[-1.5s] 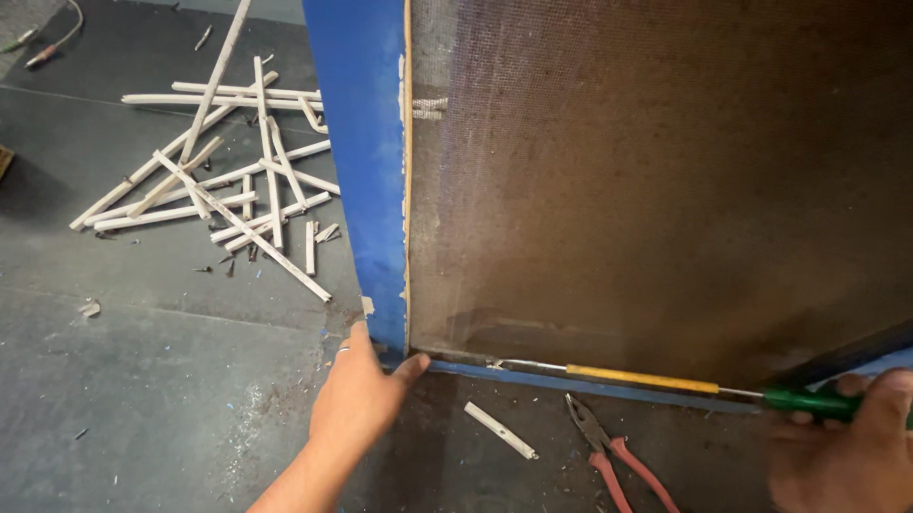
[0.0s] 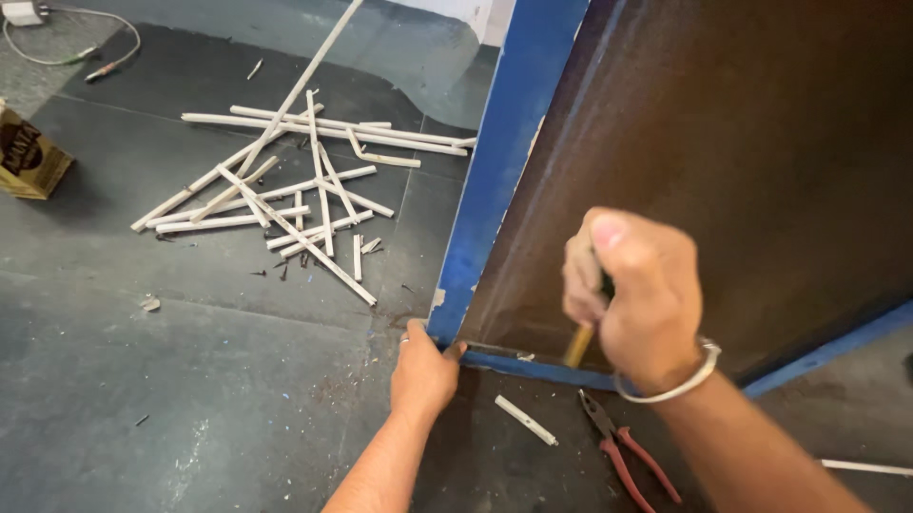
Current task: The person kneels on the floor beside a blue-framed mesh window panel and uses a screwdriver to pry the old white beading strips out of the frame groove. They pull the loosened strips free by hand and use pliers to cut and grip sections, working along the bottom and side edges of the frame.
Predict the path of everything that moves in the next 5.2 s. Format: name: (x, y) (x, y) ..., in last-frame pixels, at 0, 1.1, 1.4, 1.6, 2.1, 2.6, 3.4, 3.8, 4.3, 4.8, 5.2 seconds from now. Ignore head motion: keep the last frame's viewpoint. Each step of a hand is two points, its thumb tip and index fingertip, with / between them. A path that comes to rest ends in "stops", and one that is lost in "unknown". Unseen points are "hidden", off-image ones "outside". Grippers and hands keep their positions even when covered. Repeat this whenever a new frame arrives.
screwdriver with green handle and yellow shaft: (582, 336) (400, 385) (491, 398) (491, 369) (458, 370) (393, 343) (696, 347) (633, 380) (660, 374) (618, 382) (671, 385)
blue-framed mesh window panel: (685, 164) (690, 190) (693, 187) (689, 180) (678, 185) (678, 192) (673, 182) (655, 195) (651, 198) (647, 201) (656, 194)
tiny white beading fragment: (525, 356) (525, 356) (525, 356) (525, 356) (525, 356) (525, 356) (525, 356) (525, 356) (525, 356) (494, 361) (518, 363)
left hand: (461, 346)/(428, 333) (454, 349)/(420, 339) (454, 345)/(421, 335) (451, 351)/(419, 340) (450, 345)/(424, 331) (450, 349)/(421, 336) (446, 347)/(416, 335) (439, 350)/(407, 336) stops
right hand: (614, 224)/(600, 286) (276, 426)/(293, 425) (341, 454)/(383, 460) (368, 457)/(427, 475) (315, 363)/(359, 388) (249, 341)/(272, 328) (854, 320)/(808, 346) (766, 388)/(733, 385) (785, 366)/(767, 372) (745, 392)/(707, 399) (822, 410)/(778, 408)

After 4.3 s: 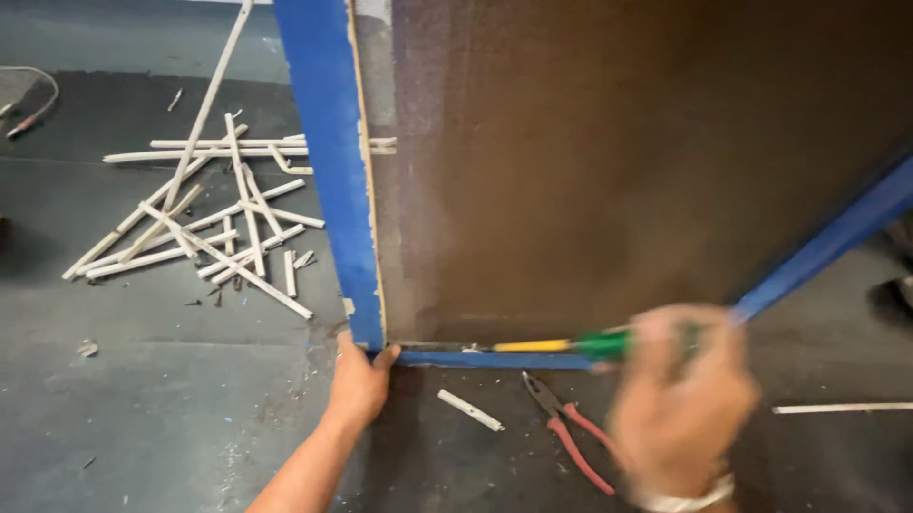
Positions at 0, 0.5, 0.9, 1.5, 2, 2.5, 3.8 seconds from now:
screwdriver with green handle and yellow shaft: (573, 345) (586, 352) (607, 352) (584, 359) (555, 499) (465, 456) (465, 456)
red-handled pliers: (568, 426) (568, 426) (568, 426) (568, 426) (568, 426) (564, 425) (625, 453)
blue-framed mesh window panel: (592, 164) (590, 168) (597, 160) (589, 164) (593, 156) (592, 158) (667, 71)
tiny white beading fragment: (471, 349) (468, 348) (469, 349) (464, 350) (468, 393) stops
left hand: (392, 347)/(362, 336) (393, 347)/(362, 337) (392, 347)/(360, 337) (392, 347)/(361, 337) (393, 347)/(363, 336) (389, 350)/(339, 333) (411, 287)/(375, 289)
right hand: (674, 322)/(668, 329) (707, 345)/(674, 357) (745, 357)/(709, 361) (703, 351)/(674, 353) (651, 406)/(619, 414) (565, 417)/(580, 415) (408, 291)/(431, 215)

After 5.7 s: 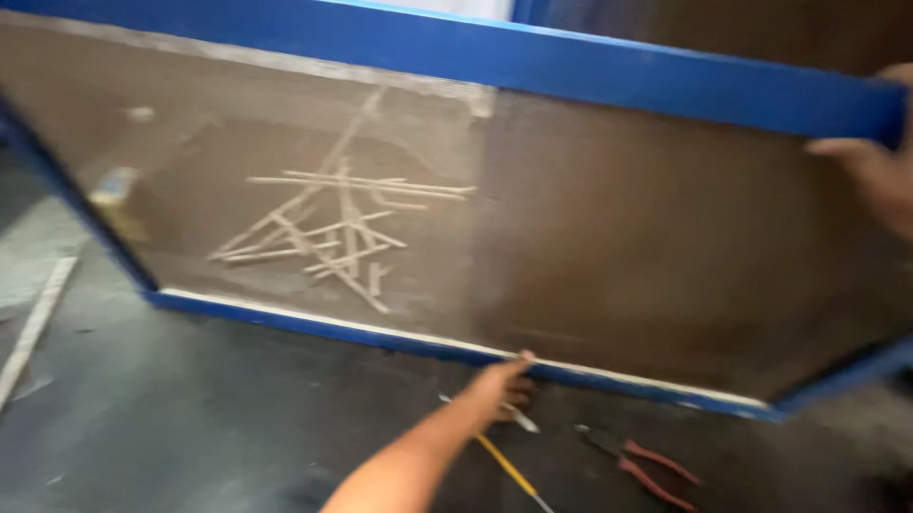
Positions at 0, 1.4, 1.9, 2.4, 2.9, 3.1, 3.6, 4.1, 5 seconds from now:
screwdriver with green handle and yellow shaft: (506, 466) (506, 466) (496, 452) (508, 367) (628, 293) (627, 296) (681, 278) (675, 271) (653, 302)
red-handled pliers: (638, 465) (635, 442) (861, 422) (739, 365) (726, 370) (721, 369) outside (786, 269) (751, 464)
blue-framed mesh window panel: (464, 221) (528, 215) (528, 215) (484, 206) (460, 207) (450, 205) (504, 214) (504, 214) (454, 212)
left hand: (533, 352)/(532, 365) (496, 512)/(506, 462) (564, 484)/(569, 459) (554, 363)/(533, 383) (663, 262)/(636, 297) (659, 266)/(636, 297) (714, 288)/(688, 307) (702, 273)/(687, 290) (543, 391)/(530, 353)
right hand: (795, 156)/(855, 91) (633, 447)/(647, 420) (810, 409)/(831, 398) (714, 389)/(709, 366) (694, 393)/(690, 368) (692, 393)/(689, 368) (832, 318)/(862, 314) (821, 287)/(792, 258) (739, 325)/(749, 290)

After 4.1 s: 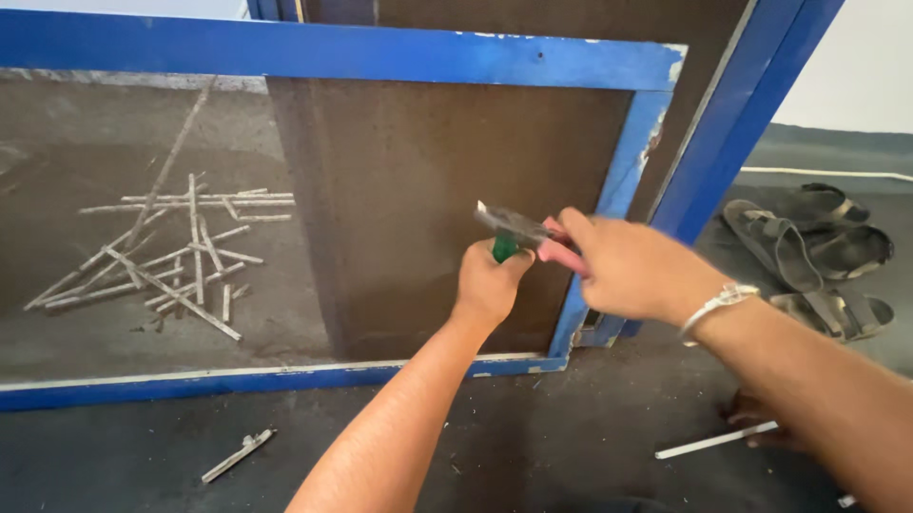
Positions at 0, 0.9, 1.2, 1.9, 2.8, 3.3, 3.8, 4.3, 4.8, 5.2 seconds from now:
screwdriver with green handle and yellow shaft: (504, 251) (493, 283) (475, 308) (541, 449) (545, 439) (567, 388) (536, 372) (520, 388) (533, 387) (523, 389)
red-handled pliers: (542, 241) (614, 420) (614, 420) (614, 420) (614, 420) (614, 420) (614, 420) (614, 420) (614, 420) hidden
blue-framed mesh window panel: (300, 221) (300, 219) (302, 221) (309, 215) (307, 217) (308, 214) (309, 218) (312, 222) (316, 222) (321, 226)
long white beading strip: (478, 358) (478, 358) (478, 358) (456, 358) (445, 360) (441, 361) (445, 364) (448, 375) (457, 378) (460, 380)
left hand: (525, 250)/(517, 268) (420, 385)/(404, 350) (418, 393)/(406, 349) (413, 391)/(413, 352) (423, 373)/(410, 358) (418, 372)/(410, 360) (421, 370)/(413, 362) (421, 381)/(415, 371) (305, 451)/(276, 383) (262, 474)/(245, 380)
right hand: (591, 252)/(567, 228) (565, 295)/(577, 259) (463, 273)/(459, 264) (749, 443)/(720, 419) (708, 453)/(682, 430) (628, 408)/(623, 396) (587, 383)/(577, 363) (577, 402)/(563, 376) (614, 427)/(592, 372) (610, 412)/(585, 373)

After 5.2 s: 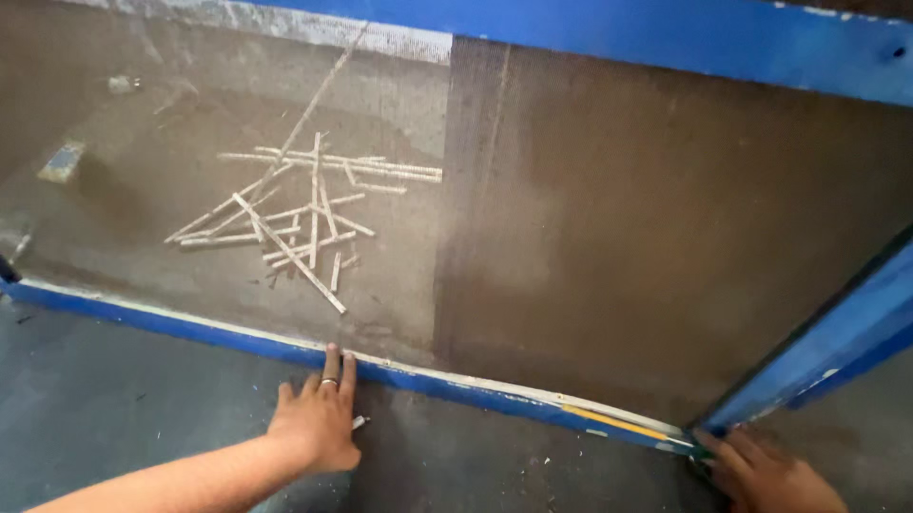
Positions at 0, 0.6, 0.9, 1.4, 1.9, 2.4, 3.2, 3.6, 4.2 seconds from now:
screwdriver with green handle and yellow shaft: (621, 425) (579, 411) (553, 397) (562, 396) (607, 397) (582, 395) (580, 398) (562, 381) (567, 378)
long white beading strip: (549, 396) (546, 387) (540, 383) (544, 380) (570, 378) (563, 372) (575, 374) (556, 368) (591, 231)
left hand: (347, 455)/(343, 353) (357, 454)/(348, 351) (367, 441)/(348, 350) (376, 454)/(365, 349) (422, 376)/(342, 331) (407, 372)/(331, 329) (409, 364)/(330, 326) stops
right hand: (726, 480)/(704, 428) (667, 452)/(654, 420) (638, 436)/(630, 413) (639, 432)/(646, 412) (678, 427)/(686, 412) (664, 436)/(676, 423) (645, 432)/(648, 408) (615, 411)/(624, 391) (616, 396)/(630, 378)

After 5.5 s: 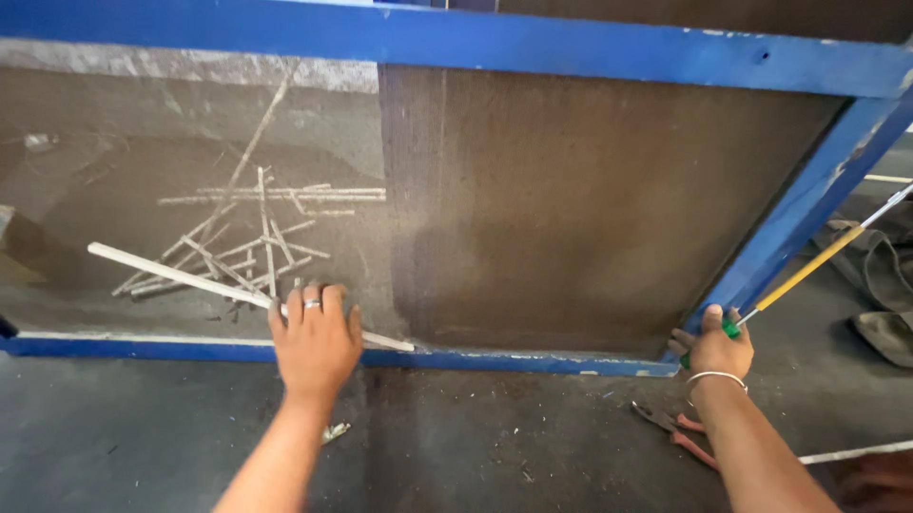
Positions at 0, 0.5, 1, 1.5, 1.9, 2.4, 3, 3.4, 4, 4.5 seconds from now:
screwdriver with green handle and yellow shaft: (799, 276) (784, 272) (779, 266) (776, 266) (773, 260) (808, 285) (898, 339) (891, 328) outside (636, 295)
blue-framed mesh window panel: (407, 207) (399, 207) (395, 207) (396, 210) (403, 214) (395, 213) (438, 217) (426, 200) (488, 254) (495, 220)
long white beading strip: (254, 298) (255, 347) (325, 322) (225, 255) (122, 186) stops
left hand: (349, 319)/(327, 302) (330, 350)/(322, 336) (352, 331)/(363, 314) unknown
right hand: (715, 308)/(732, 307) (709, 308)/(728, 307) (703, 304)/(722, 305) (705, 303)/(721, 304) (702, 305)/(728, 303) (738, 313)/(752, 317) (820, 322)/(810, 326) (806, 315)/(793, 317) outside (639, 352)/(643, 341)

